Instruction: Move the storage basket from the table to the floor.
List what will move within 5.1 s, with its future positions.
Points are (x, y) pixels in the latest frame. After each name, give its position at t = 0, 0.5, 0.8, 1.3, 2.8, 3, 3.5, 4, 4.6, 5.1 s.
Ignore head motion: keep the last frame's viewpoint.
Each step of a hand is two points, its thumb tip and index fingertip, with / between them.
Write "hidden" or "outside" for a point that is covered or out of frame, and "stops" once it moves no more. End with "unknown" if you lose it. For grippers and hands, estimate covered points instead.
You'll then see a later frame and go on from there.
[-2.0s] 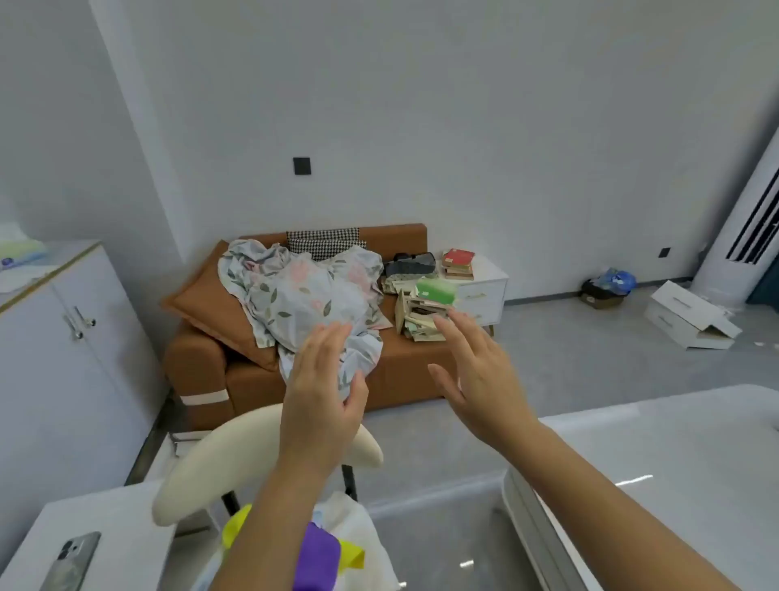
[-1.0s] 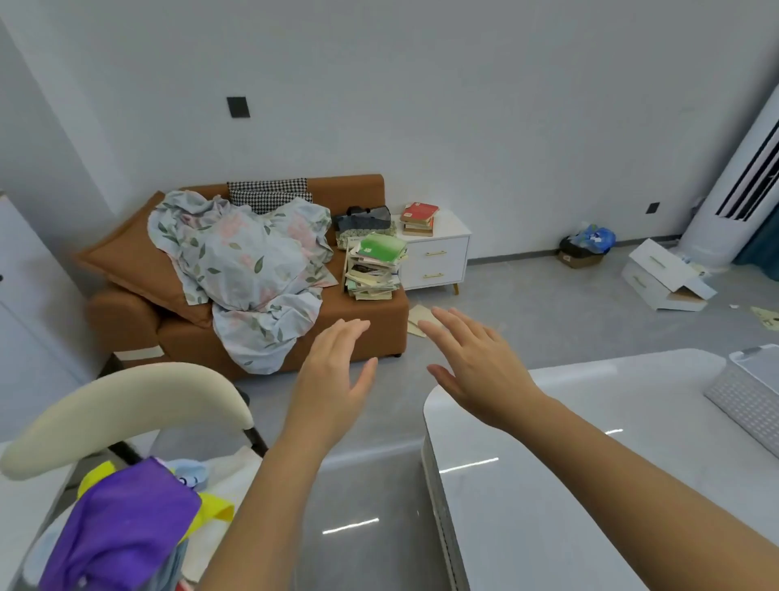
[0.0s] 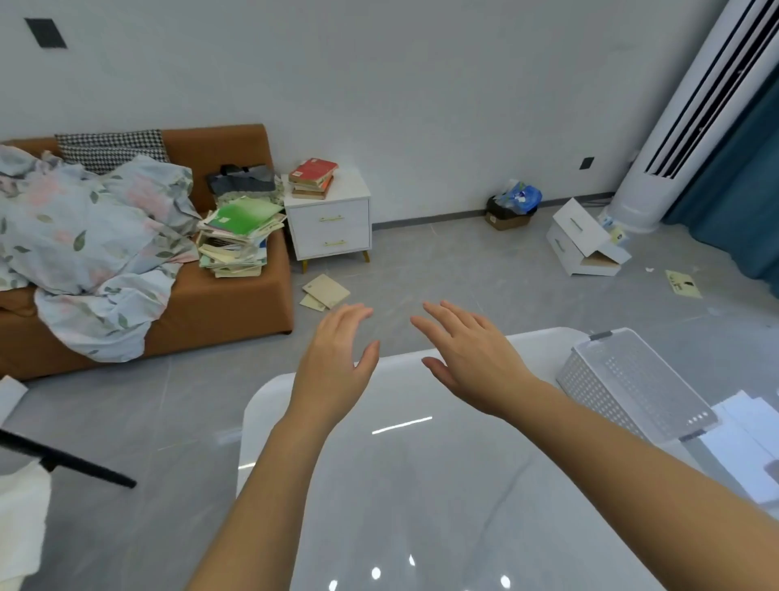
white plastic storage basket: (633, 390) (633, 390) (633, 390) (633, 390) (603, 407) (595, 397) (546, 432) (426, 450) (175, 512) (55, 554)
left hand: (374, 340)/(371, 308) (527, 334)/(516, 311) (560, 329)/(549, 316) (596, 368)/(583, 365) (593, 395)/(599, 395) (584, 390)/(592, 394) (516, 460)/(516, 470) (359, 497)/(365, 520) (40, 571)/outside outside
right hand: (424, 360)/(416, 318) (552, 361)/(534, 332) (590, 357)/(576, 332) (624, 367)/(611, 353) (667, 370)/(671, 366) (667, 362)/(680, 359) (639, 396)/(660, 401) (506, 415)/(525, 422) (231, 499)/(226, 511) (92, 551)/(91, 564)

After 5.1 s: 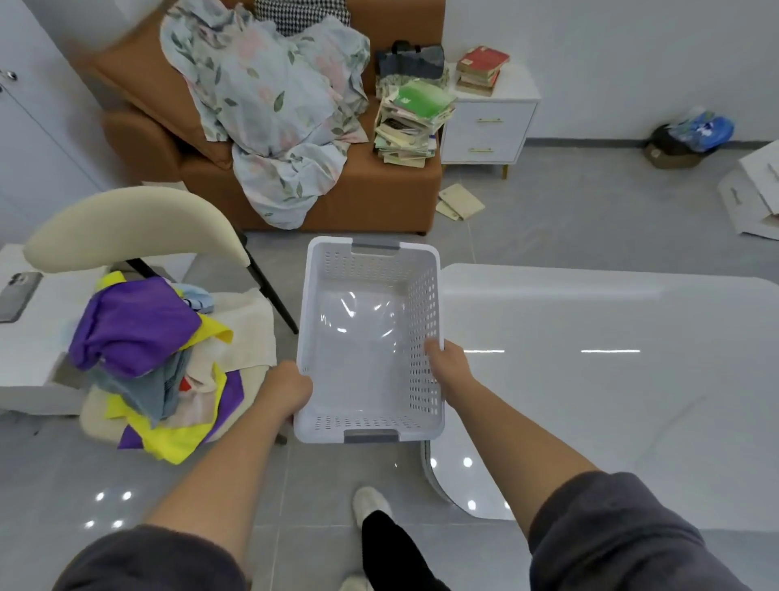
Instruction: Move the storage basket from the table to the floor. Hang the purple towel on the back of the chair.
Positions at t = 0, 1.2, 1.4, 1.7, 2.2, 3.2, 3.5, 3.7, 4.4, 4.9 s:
white plastic storage basket: (370, 341) (341, 357) (345, 375) (351, 387) (348, 404) (328, 389) stops
purple towel: (134, 324) (134, 324) (134, 324) (134, 324) (134, 324) (134, 324) (134, 324) (134, 324) (172, 347) (165, 351)
left hand: (299, 379)/(304, 377) (299, 391)/(305, 393) (306, 407)/(314, 407) (314, 416)/(322, 415) (312, 432)/(316, 432) (277, 335)/(282, 329) (185, 296)/(196, 288) (127, 284)/(142, 280) (159, 316)/(175, 308) (148, 326)/(166, 309)
right hand: (427, 340)/(418, 352) (374, 389)/(372, 387) (373, 405)/(373, 402) (377, 420)/(376, 416) (371, 435)/(372, 431) (310, 343)/(316, 330) (227, 320)/(232, 305) (179, 309)/(187, 292) (171, 332)/(186, 315) (161, 344)/(179, 319)

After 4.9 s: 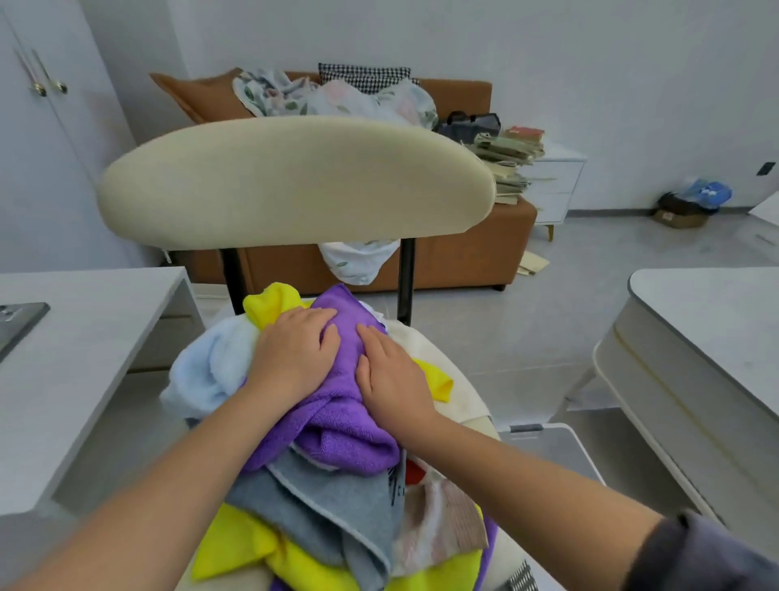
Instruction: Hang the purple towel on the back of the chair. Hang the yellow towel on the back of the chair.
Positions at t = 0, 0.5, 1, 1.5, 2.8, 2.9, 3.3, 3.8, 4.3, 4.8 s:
purple towel: (335, 390) (333, 376) (350, 344) (425, 279) (383, 209) (384, 207) (384, 187) stops
yellow towel: (274, 305) (274, 305) (274, 305) (274, 305) (274, 305) (274, 305) (274, 305) (344, 326) (342, 337) (342, 345)
left hand: (333, 322)/(331, 311) (306, 296)/(300, 264) (331, 183)/(378, 149) (218, 3)/(235, 67) (382, 115)/(374, 126) (381, 115)/(371, 133) (372, 201)/(381, 193) (336, 340)/(338, 326) (330, 338)/(334, 273) (311, 299)/(304, 294)
right hand: (362, 356)/(356, 326) (379, 366)/(376, 329) (420, 203)/(427, 219) (568, 120)/(603, 140) (416, 123)/(424, 115) (418, 123)/(431, 143) (421, 177)/(424, 139) (374, 355)/(363, 329) (369, 348)/(364, 334) (361, 349)/(359, 327)

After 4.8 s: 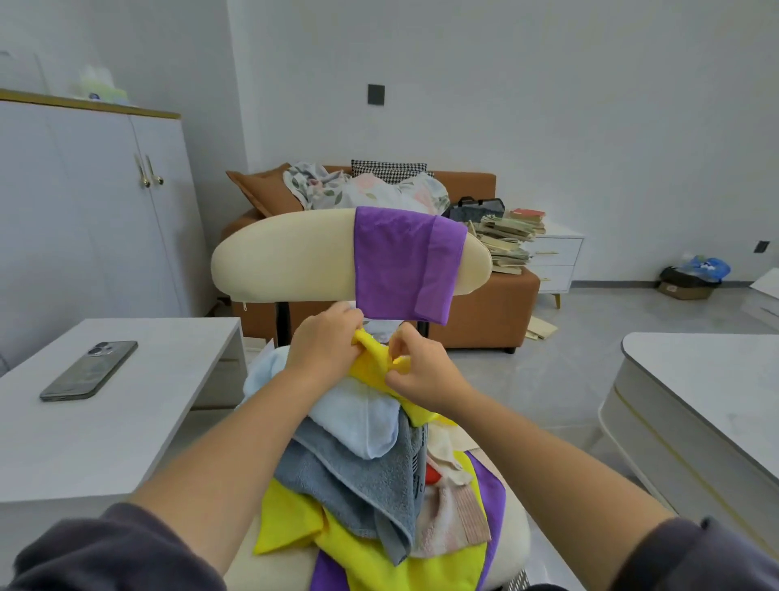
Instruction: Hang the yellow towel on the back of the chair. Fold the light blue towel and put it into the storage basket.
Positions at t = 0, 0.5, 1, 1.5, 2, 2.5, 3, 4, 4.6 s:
yellow towel: (377, 368) (401, 337) (410, 284) (402, 272) (345, 283) (328, 224) (337, 258) (333, 251) (333, 251)
light blue striped towel: (347, 412) (347, 412) (347, 412) (347, 412) (347, 412) (347, 412) (347, 412) (347, 412) (339, 375)
left hand: (357, 334)/(352, 330) (344, 295)/(328, 290) (279, 168)/(272, 190) (412, 124)/(402, 118) (348, 229)/(345, 214) (310, 193)/(307, 173) (321, 211)/(310, 196) (369, 384)/(349, 373) (384, 383)/(390, 384)
right hand: (391, 370)/(390, 355) (464, 281)/(452, 292) (518, 194)/(513, 197) (433, 138)/(418, 139) (388, 186)/(384, 164) (342, 183)/(335, 131) (335, 186)/(330, 180) (385, 387)/(373, 376) (416, 373)/(391, 377)

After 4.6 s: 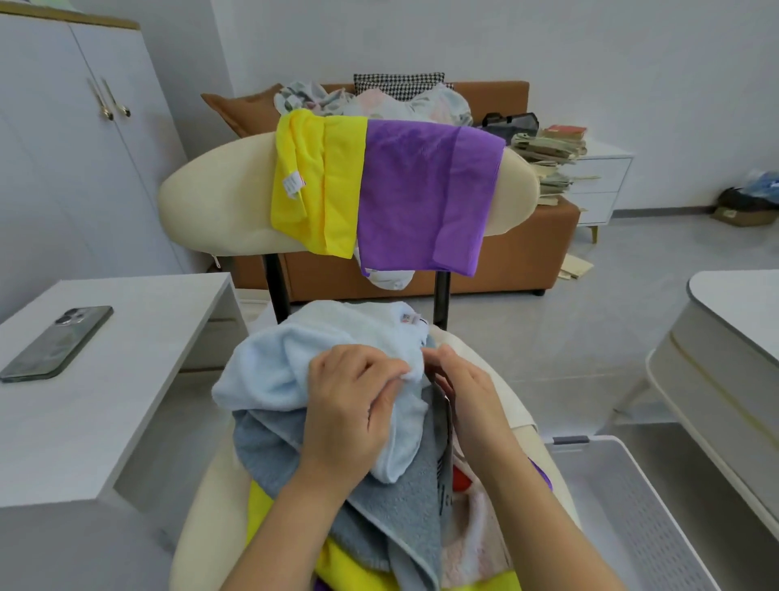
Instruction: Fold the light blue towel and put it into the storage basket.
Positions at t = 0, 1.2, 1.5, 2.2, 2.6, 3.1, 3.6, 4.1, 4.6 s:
light blue striped towel: (329, 359) (345, 352) (353, 354) (412, 381) hidden hidden hidden hidden hidden
left hand: (393, 368)/(401, 367) (314, 333)/(322, 330) (373, 373)/(380, 355) (420, 355)/(417, 317) (402, 8)/(416, 40) unknown
right hand: (437, 348)/(403, 355) (384, 377)/(396, 385) (399, 368)/(410, 368) (441, 329)/(455, 294) (533, 112)/(516, 140) outside outside unknown

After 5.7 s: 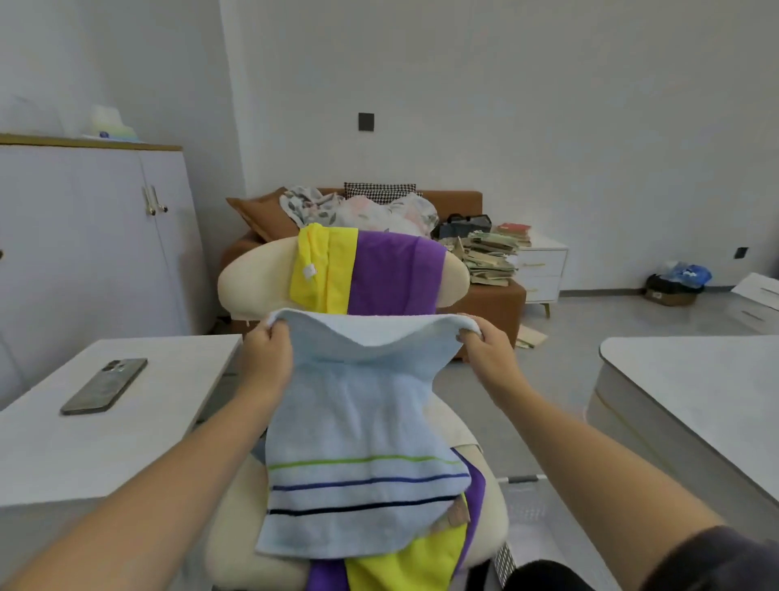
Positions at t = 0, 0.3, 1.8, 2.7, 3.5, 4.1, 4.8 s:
light blue striped towel: (363, 426) (364, 452) (340, 439) (338, 440) (345, 434) (345, 431) (344, 426)
left hand: (275, 321)/(292, 322) (270, 415)/(286, 438) (401, 411)/(397, 418) (377, 397)/(384, 398) (404, 406)/(389, 423) (397, 396)/(394, 415) (400, 401)/(405, 411)
right hand: (465, 331)/(447, 318) (467, 408)/(455, 418) (442, 427)/(445, 424) (435, 449)/(415, 430) (447, 460)/(432, 440) (426, 414)/(419, 415) (415, 407)/(415, 416)

